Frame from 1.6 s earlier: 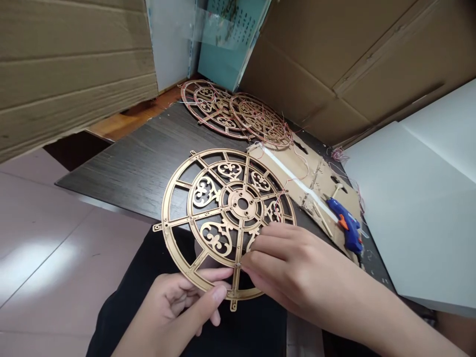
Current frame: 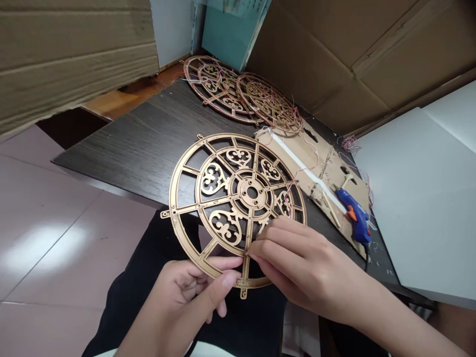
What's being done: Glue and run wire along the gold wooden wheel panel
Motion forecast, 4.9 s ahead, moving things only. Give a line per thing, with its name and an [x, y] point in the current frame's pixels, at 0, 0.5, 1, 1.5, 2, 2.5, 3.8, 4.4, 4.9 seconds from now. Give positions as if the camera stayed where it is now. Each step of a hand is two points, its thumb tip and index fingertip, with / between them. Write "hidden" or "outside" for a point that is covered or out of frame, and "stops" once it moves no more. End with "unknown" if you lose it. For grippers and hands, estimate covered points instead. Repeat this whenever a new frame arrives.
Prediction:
gold wooden wheel panel: [252, 192] [254, 193] [254, 194] [255, 194] [254, 196] [255, 197] [256, 201] [252, 194] [238, 178]
thin red and white wire: [287, 199] [289, 201] [289, 203] [290, 203] [289, 205] [290, 204] [290, 208] [290, 207] [276, 196]
left hand: [238, 270]/[241, 262] [237, 270]/[241, 263] [237, 267]/[240, 262] [239, 268]/[240, 263] [237, 265]/[240, 262] [236, 262]/[239, 262] [232, 256]/[239, 259] [241, 259]/[244, 261] [241, 271]/[240, 263]
right hand: [258, 256]/[256, 260] [258, 262]/[254, 265] [259, 266]/[253, 266] [258, 267]/[253, 268] [259, 269]/[252, 266] [257, 269]/[248, 261] [255, 271]/[247, 264] [297, 264]/[287, 262] [284, 284]/[277, 289]

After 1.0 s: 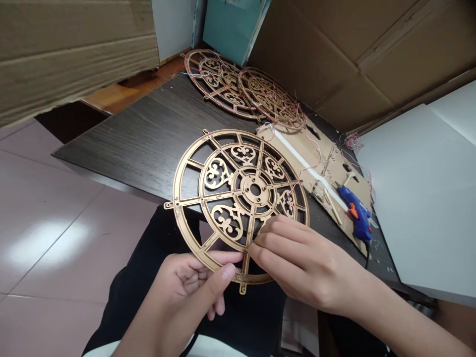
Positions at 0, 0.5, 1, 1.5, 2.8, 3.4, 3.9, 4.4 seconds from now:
gold wooden wheel panel: [255, 189] [256, 190] [255, 191] [255, 192] [256, 197] [252, 189] [238, 174] [227, 180]
thin red and white wire: [291, 198] [292, 199] [290, 201] [292, 200] [292, 204] [292, 203] [277, 192] [273, 192]
left hand: [238, 262]/[241, 258] [240, 262]/[241, 259] [238, 260]/[241, 258] [237, 257]/[239, 257] [233, 251]/[239, 254] [242, 254]/[245, 256] [242, 266]/[241, 259] [234, 242]/[233, 265]
right hand: [259, 261]/[254, 261] [258, 262]/[254, 263] [260, 264]/[252, 261] [258, 263]/[248, 256] [256, 265]/[247, 259] [298, 259]/[287, 257] [285, 279]/[277, 283] [280, 276]/[280, 279]

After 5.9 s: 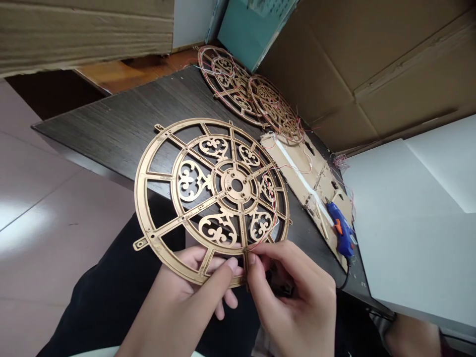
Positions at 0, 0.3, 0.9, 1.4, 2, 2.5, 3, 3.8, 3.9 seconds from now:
thin red and white wire: [274, 202] [274, 203] [274, 203] [273, 203] [266, 201] [260, 199] [255, 199] [259, 198] [259, 198]
left hand: [241, 259]/[239, 279] [243, 259]/[240, 275] [242, 257]/[234, 280] [242, 260]/[238, 277] [239, 260]/[236, 281] [240, 258]/[234, 281] [239, 257]/[235, 281] [241, 258]/[234, 288] [242, 258]/[234, 287]

